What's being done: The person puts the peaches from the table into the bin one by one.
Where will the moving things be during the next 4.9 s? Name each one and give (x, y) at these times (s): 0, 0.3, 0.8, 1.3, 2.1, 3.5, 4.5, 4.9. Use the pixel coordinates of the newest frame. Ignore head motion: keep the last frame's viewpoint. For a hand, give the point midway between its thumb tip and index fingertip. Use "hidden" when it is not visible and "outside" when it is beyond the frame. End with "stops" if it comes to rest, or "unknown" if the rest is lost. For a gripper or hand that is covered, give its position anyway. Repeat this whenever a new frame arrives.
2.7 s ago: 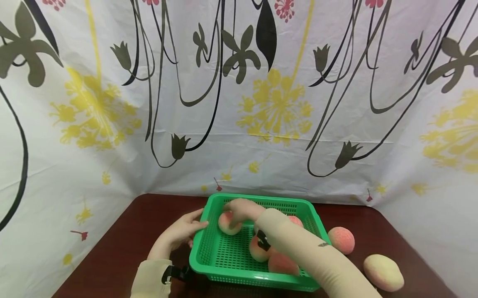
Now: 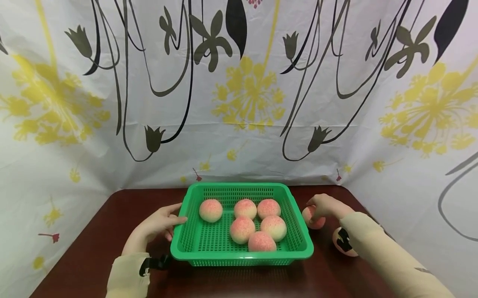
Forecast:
pink peach: (314, 217) (313, 212) (312, 197) (296, 183) (254, 190) (218, 214) (208, 228) (206, 230)
right hand: (315, 213) (316, 208) (314, 194) (298, 178) (254, 187) (216, 212) (209, 230) (207, 232)

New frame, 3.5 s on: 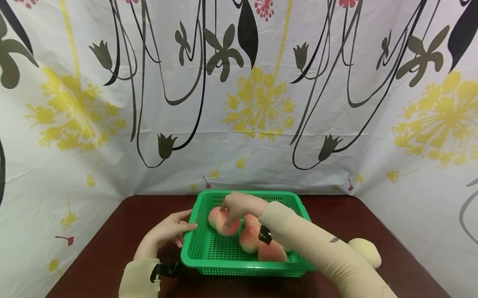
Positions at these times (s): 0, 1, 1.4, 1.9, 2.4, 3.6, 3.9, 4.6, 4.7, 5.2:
pink peach: (228, 223) (218, 236) (215, 239) stops
right hand: (226, 220) (218, 238) (217, 240) (212, 238) (211, 239) (279, 195) (312, 203) unknown

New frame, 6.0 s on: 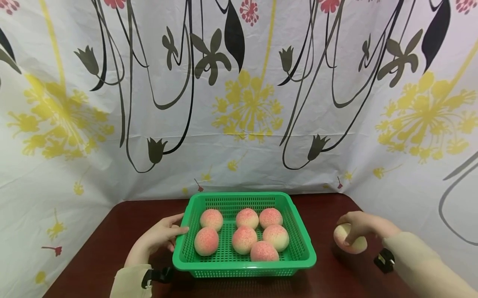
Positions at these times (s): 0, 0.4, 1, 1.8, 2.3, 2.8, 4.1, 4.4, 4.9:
pale yellow peach: (350, 238) (335, 209) (293, 196) (242, 216) (231, 231) (226, 241) (226, 254) stops
right hand: (346, 234) (332, 208) (288, 195) (238, 216) (226, 231) (223, 238) (229, 252) stops

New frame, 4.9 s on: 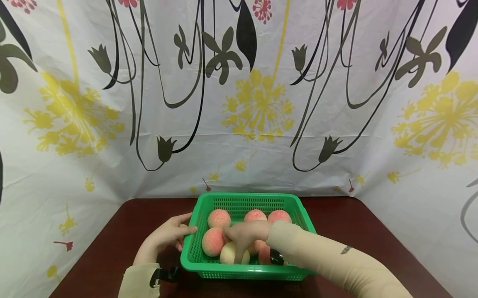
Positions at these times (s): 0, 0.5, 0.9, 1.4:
right hand: (235, 254) (237, 240) (262, 222) (301, 214)

